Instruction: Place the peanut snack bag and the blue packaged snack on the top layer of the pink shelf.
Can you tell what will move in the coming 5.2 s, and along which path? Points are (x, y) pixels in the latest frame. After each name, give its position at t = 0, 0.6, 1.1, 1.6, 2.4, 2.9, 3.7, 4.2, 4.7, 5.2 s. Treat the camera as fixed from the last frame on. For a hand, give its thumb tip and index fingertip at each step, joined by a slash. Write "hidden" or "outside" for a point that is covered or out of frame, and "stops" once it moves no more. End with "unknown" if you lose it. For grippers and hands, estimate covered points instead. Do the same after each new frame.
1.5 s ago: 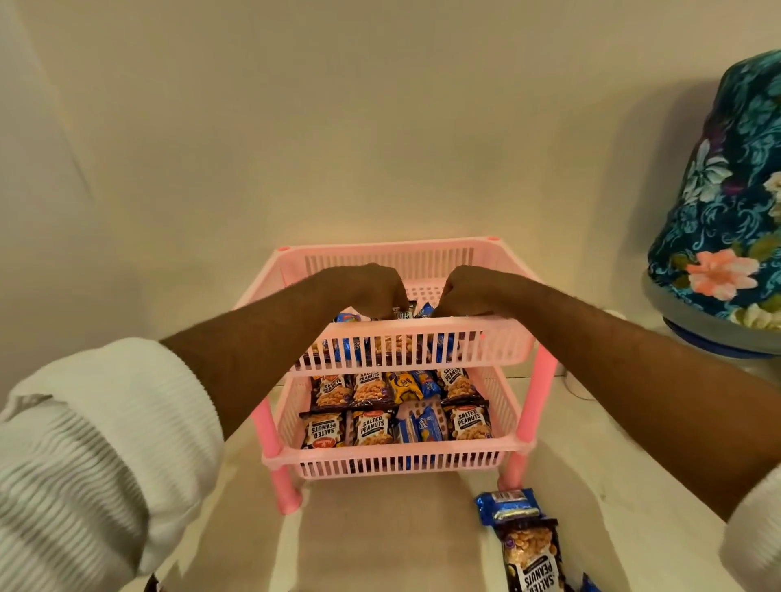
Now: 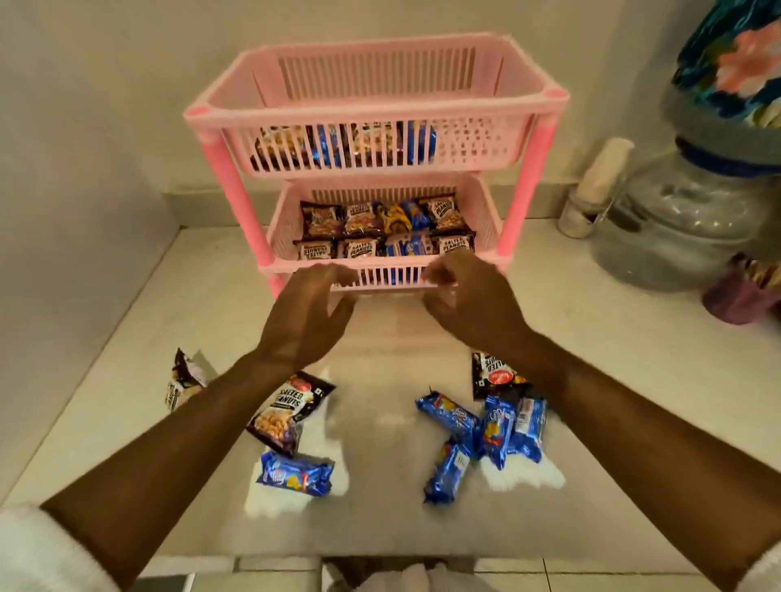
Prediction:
salted peanuts bag: (289, 411) (289, 410) (301, 403) (387, 312) (480, 72) (468, 138) stops
blue snack packet: (449, 415) (440, 402) (431, 392) (466, 308) outside (510, 11) (468, 94) stops
left hand: (351, 298)/(352, 281) (299, 389)/(279, 405) (321, 390)/(301, 385) (399, 283)/(374, 239) (487, 81)/(476, 49) (469, 113)/(470, 110) (456, 113)/(450, 110) (451, 88)/(443, 83) (468, 137)/(481, 130) (479, 320)/(473, 304)
right hand: (424, 293)/(430, 277) (427, 414)/(440, 379) (409, 405)/(439, 369) (454, 296)/(487, 263) outside (484, 2)/outside (443, 95)/(460, 73) (446, 64)/(465, 48) (521, 84)/(531, 73) (507, 353)/(522, 334)

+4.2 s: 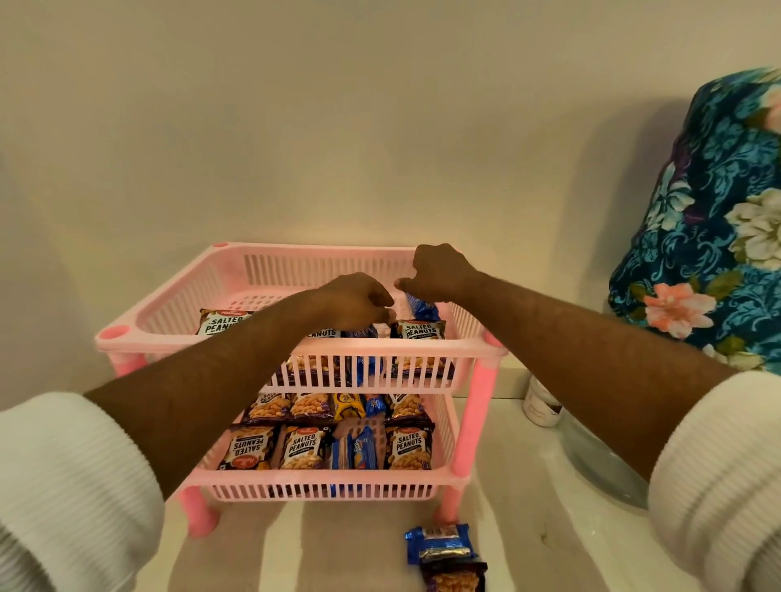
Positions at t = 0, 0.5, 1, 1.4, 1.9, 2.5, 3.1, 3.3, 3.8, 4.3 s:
salted peanuts bag: (453, 577) (453, 577) outside outside outside (416, 557) (369, 318) (381, 240) (380, 285) (371, 302)
blue snack packet: (438, 542) (438, 542) (443, 542) (438, 538) (403, 545) (374, 591) (284, 352) (297, 252) (321, 275) (335, 307)
left hand: (396, 312)/(392, 300) (398, 397)/(412, 390) (432, 567)/(427, 536) (420, 567)/(420, 529) (400, 578)/(391, 530) outside/(390, 566) (290, 339)/(275, 293) (303, 234)/(289, 210) (327, 258)/(334, 250) (338, 292)/(342, 275)
right hand: (396, 282)/(415, 267) (453, 345)/(464, 331) outside outside outside outside/(430, 545) (354, 334)/(363, 313) (358, 246)/(371, 241) (376, 271)/(412, 246) (372, 311)/(369, 294)

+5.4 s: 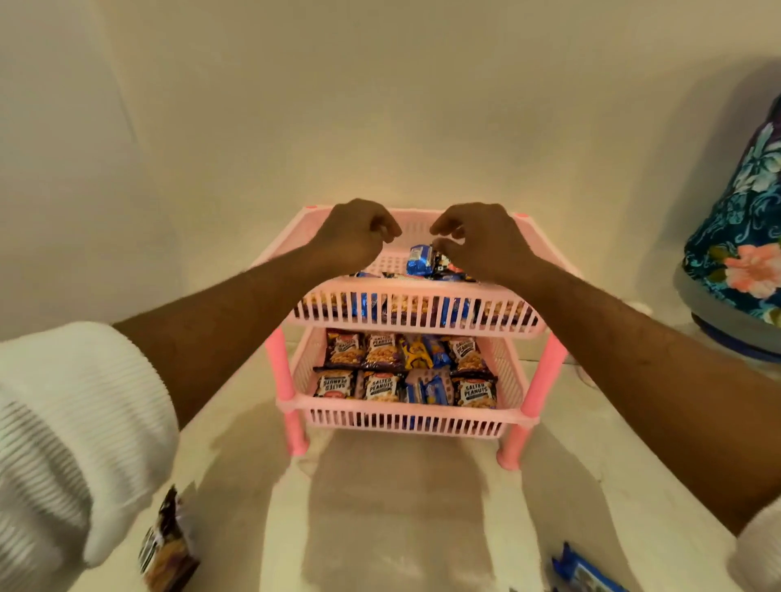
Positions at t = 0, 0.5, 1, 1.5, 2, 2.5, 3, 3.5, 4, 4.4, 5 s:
salted peanuts bag: (168, 546) (168, 546) (167, 551) (196, 553) (222, 536) (262, 356) (338, 205) (355, 243) (358, 256) (354, 255) (349, 253)
blue snack packet: outside outside outside outside outside (340, 374) (398, 214) (386, 237) (384, 256) stops
left hand: (372, 229)/(395, 231) (276, 421)/(299, 412) (153, 548)/(124, 561) (208, 560)/(173, 547) (232, 543)/(234, 518) (251, 338)/(272, 334) (351, 199)/(333, 195) (358, 241)/(349, 198) (354, 255)/(362, 236) (350, 260)/(362, 240) (313, 226)/(335, 206)
right hand: (436, 242)/(435, 231) (352, 413)/(349, 407) outside outside (258, 583)/(284, 548) (350, 352)/(351, 341) (404, 191)/(404, 214) (389, 232)/(396, 233) (376, 243)/(390, 238) (379, 243)/(390, 238) (389, 231)/(402, 239)

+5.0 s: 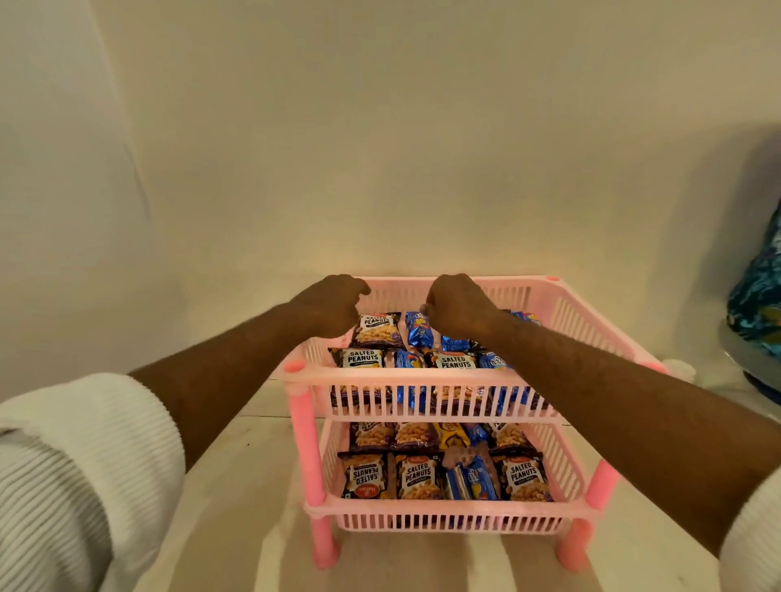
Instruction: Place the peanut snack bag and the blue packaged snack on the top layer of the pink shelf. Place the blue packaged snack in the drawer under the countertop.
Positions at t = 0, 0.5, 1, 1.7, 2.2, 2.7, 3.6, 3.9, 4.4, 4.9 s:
left hand: (346, 308)/(366, 285) (381, 383)/(406, 380) outside outside outside outside outside outside outside outside
right hand: (424, 308)/(437, 314) (451, 352)/(450, 350) outside outside outside outside unknown

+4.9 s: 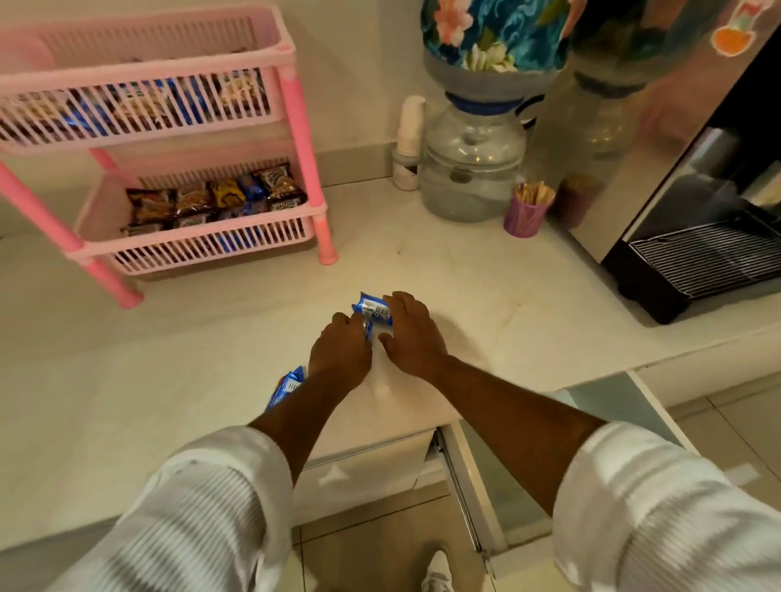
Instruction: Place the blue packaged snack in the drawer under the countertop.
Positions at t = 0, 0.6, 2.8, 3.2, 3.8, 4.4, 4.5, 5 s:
blue snack packet: (376, 309) (393, 312) (517, 485) stops
blue snack packet: (365, 327) (370, 331) (494, 491) (499, 489) (488, 488) stops
left hand: (369, 333)/(359, 318) (368, 348)/(368, 322) (474, 466)/(483, 477) (476, 460)/(490, 467) (504, 469)/(494, 459) (381, 407)/(396, 396) (347, 393)/(363, 388) (288, 389)/(278, 407)
right hand: (383, 339)/(389, 299) (400, 328)/(403, 312) (511, 478)/(520, 478) (515, 482)/(522, 484) (527, 473)/(537, 471) (437, 395)/(441, 398) (398, 389)/(404, 387) (318, 362)/(316, 344)

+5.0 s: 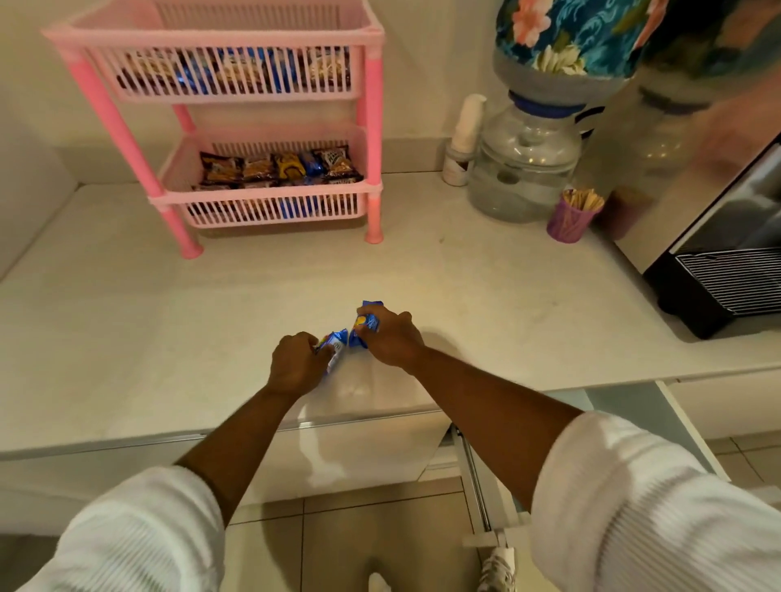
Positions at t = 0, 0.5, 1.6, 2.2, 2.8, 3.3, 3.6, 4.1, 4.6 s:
blue snack packet: (365, 323) (394, 342) (601, 454) (590, 466) (617, 457) (643, 476) (643, 476) (643, 476) hidden
blue snack packet: (330, 349) (365, 361) (563, 460) (565, 476) (571, 469) (571, 469) (571, 469) (571, 469) hidden
white drawer: (586, 446) (586, 446) (586, 446) (586, 446) (586, 446) (620, 459) (619, 469) (610, 457) (596, 423)
left hand: (330, 346)/(318, 361) (380, 358)/(362, 369) (571, 455)/(540, 436) (549, 462)/(538, 453) (559, 473)/(544, 448) (603, 546)/(580, 506) (570, 552)/(561, 517) (546, 505)/(521, 451) (510, 436)/(490, 379)
right hand: (360, 326)/(359, 310) (384, 347)/(407, 325) (584, 472)/(595, 459) (584, 480)/(586, 467) (588, 465)/(603, 461) (625, 502)/(626, 488) (629, 532)/(629, 518) (614, 494)/(612, 472) (583, 421)/(596, 379)

